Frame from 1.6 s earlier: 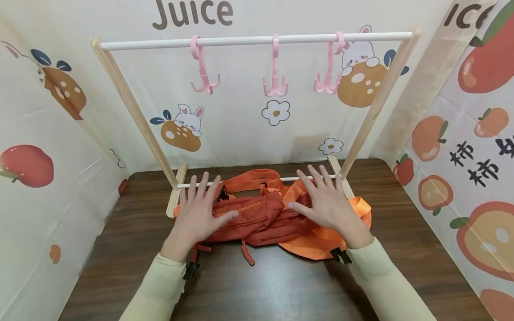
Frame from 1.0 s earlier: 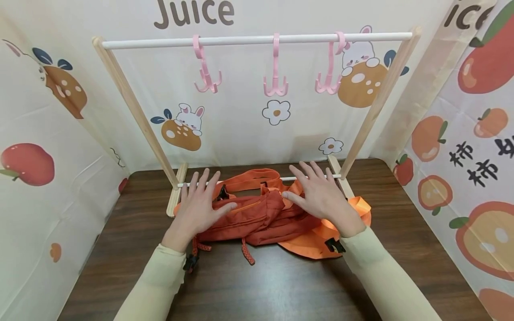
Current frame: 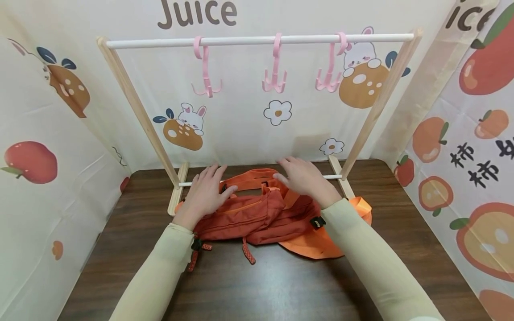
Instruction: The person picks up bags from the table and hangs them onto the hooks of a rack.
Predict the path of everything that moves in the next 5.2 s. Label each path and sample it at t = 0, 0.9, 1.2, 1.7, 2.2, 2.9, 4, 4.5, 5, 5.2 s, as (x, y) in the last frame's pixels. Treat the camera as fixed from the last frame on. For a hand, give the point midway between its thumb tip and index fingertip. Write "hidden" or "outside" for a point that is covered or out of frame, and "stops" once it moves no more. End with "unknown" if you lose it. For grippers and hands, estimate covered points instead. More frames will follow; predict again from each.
rust-red waist bag with orange strap: (238, 217) (238, 217) (238, 217) (237, 217) (237, 218) (234, 218) (233, 215) (231, 198) (229, 179) (233, 179)
left hand: (231, 176) (232, 175) (232, 175) (227, 173) (220, 173) (202, 168) (187, 143) (188, 116) (188, 87) (193, 85)
right hand: (274, 168) (262, 172) (263, 175) (256, 164) (246, 158) (248, 146) (248, 118) (240, 95) (237, 71) (238, 71)

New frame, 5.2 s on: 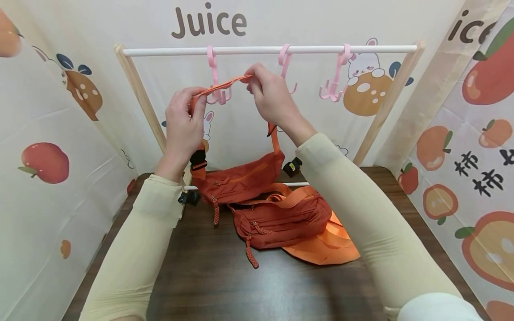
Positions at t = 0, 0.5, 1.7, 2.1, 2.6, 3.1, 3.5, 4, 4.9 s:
left hand: (204, 91) (202, 96) (191, 108) (198, 119) (192, 127) (191, 136) (197, 145) (209, 152) (228, 167)
right hand: (246, 78) (245, 88) (239, 105) (238, 114) (244, 124) (251, 129) (257, 135) (265, 145) (285, 187)

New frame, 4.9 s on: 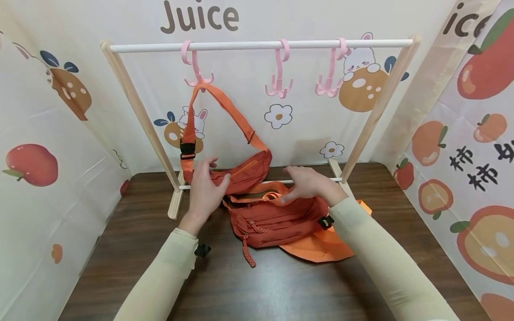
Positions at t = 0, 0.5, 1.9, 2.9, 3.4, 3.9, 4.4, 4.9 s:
rust-red waist bag with orange strap: (279, 220) (279, 220) (284, 226) stops
left hand: (223, 166) (223, 170) (264, 197) (251, 204) (254, 202) (250, 186) (242, 172) (244, 165)
right hand: (281, 185) (283, 201) (289, 211) (293, 207) (293, 203) (288, 204) (289, 180) (294, 165)

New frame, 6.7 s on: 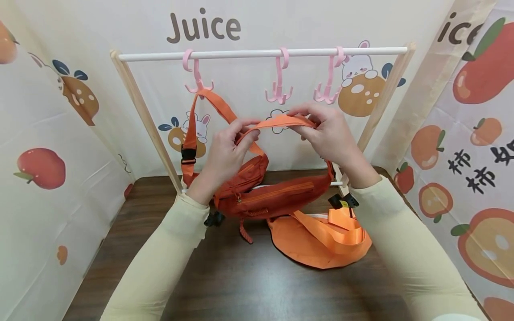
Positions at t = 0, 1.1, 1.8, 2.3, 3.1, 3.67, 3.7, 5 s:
rust-red waist bag with orange strap: (275, 198) (280, 172) (281, 173) (279, 173) (276, 173) stops
left hand: (260, 126) (259, 79) (261, 85) (260, 92) (258, 105) (253, 114) (253, 115) (244, 132)
right hand: (288, 119) (296, 87) (294, 92) (292, 95) (290, 102) (293, 106) (293, 106) (308, 125)

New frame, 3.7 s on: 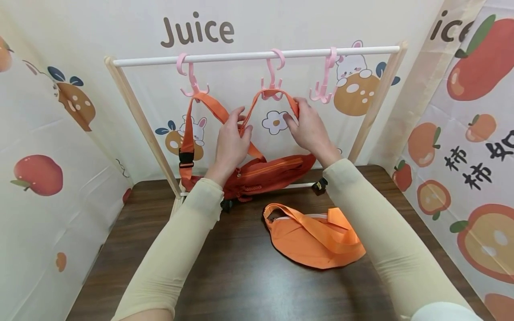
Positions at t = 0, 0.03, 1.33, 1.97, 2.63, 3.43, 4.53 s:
left hand: (249, 116) (248, 116) (239, 133) (242, 146) (269, 177) (284, 204) (290, 199)
right hand: (288, 107) (289, 107) (304, 125) (308, 142) (304, 177) (313, 219) (311, 224)

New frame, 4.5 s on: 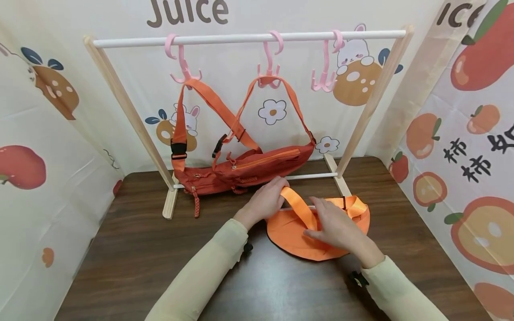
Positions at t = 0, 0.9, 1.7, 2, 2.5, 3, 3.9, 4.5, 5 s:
bright orange waist bag: (310, 234) (312, 232) (309, 230) (309, 230) (306, 233) (302, 235) (308, 232) (316, 203) (314, 182)
left hand: (287, 192) (272, 172) (261, 159) (266, 156) (288, 148) (295, 141) (299, 135) (305, 107) (306, 80)
right hand: (307, 217) (305, 225) (325, 199) (329, 180) (315, 164) (306, 158) (324, 133) (339, 101) (345, 74)

